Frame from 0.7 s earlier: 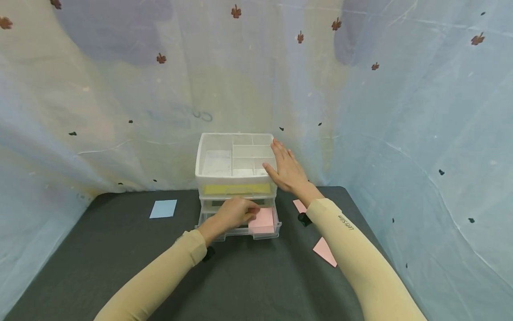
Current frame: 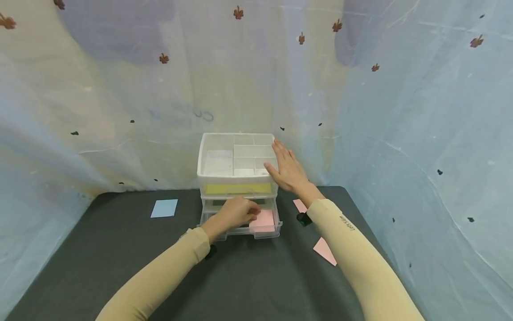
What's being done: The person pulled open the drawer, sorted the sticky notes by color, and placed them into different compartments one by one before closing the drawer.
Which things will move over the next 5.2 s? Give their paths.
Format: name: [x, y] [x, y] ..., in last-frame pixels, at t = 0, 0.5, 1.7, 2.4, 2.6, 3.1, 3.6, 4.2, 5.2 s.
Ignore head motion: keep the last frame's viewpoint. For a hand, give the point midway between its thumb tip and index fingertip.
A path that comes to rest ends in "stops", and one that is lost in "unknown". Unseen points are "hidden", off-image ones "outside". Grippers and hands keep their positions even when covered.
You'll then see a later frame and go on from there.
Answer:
pink sticky note pad: [325, 251] [325, 251] [325, 251] [328, 251] [328, 251] [327, 251] [326, 251] [325, 247] [298, 221]
left hand: [256, 216] [255, 210] [199, 158] unknown
right hand: [266, 152] [278, 155] [331, 242] [330, 251] [329, 252] [330, 251] [332, 243] [331, 238] [306, 212]

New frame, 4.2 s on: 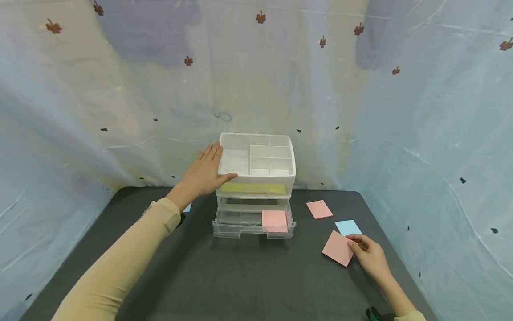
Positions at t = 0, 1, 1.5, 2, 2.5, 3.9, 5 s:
pink sticky note pad: [339, 249] [314, 221] [299, 215] [281, 212] [265, 212] [252, 217] [252, 220]
right hand: [345, 241] [321, 213] [303, 205] [285, 200] [267, 202] [252, 208] [253, 211]

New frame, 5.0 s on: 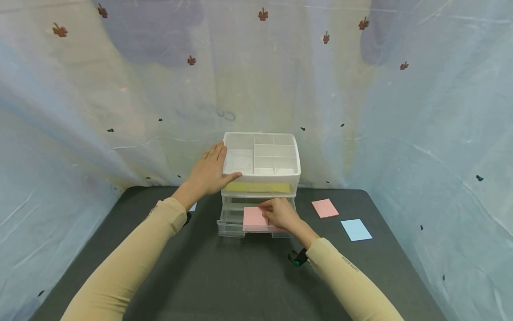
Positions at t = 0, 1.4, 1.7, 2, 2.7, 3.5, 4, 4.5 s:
right hand: [257, 210] [269, 201] [287, 197] [306, 194] [332, 199] [326, 210] stops

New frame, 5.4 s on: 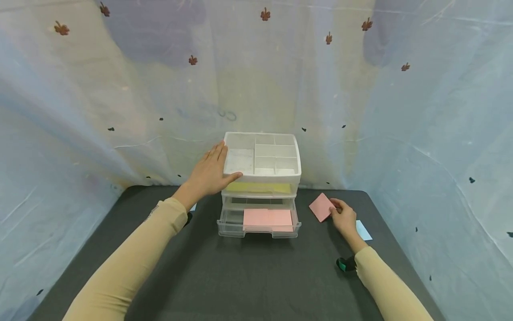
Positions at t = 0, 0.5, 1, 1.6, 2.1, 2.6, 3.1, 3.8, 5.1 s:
pink sticky note pad: [322, 207] [321, 208] [323, 204] [319, 200] [306, 198] [282, 202] [268, 205] [250, 212] [236, 218]
right hand: [330, 204] [330, 204] [333, 202] [330, 197] [316, 196] [291, 198] [274, 199] [254, 205] [238, 208]

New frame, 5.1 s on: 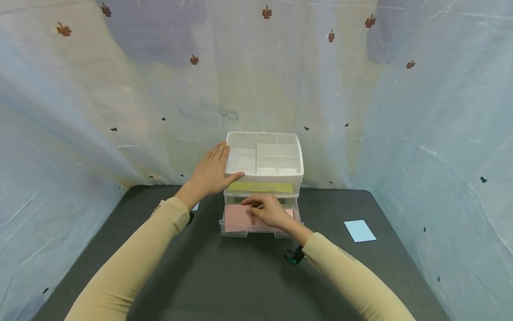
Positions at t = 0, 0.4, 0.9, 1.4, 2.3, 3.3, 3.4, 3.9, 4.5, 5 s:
right hand: [240, 207] [241, 210] [242, 213] [243, 213] [252, 204] [253, 244] [253, 245] [256, 237] [257, 233] [256, 229]

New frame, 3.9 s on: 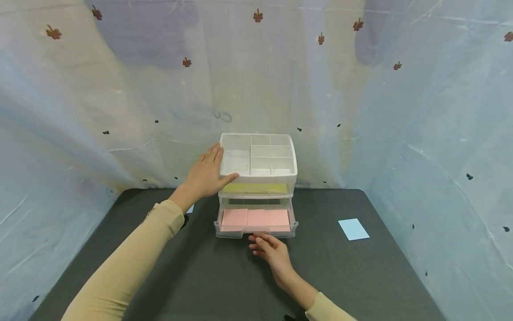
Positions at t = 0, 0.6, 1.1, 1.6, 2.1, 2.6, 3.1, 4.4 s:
clear plastic drawer: [256, 223] [256, 223] [255, 220] [255, 216] [255, 211] [255, 207] stops
right hand: [251, 238] [252, 234] [251, 230] [251, 225] [251, 218] [251, 211] [250, 207] [264, 196]

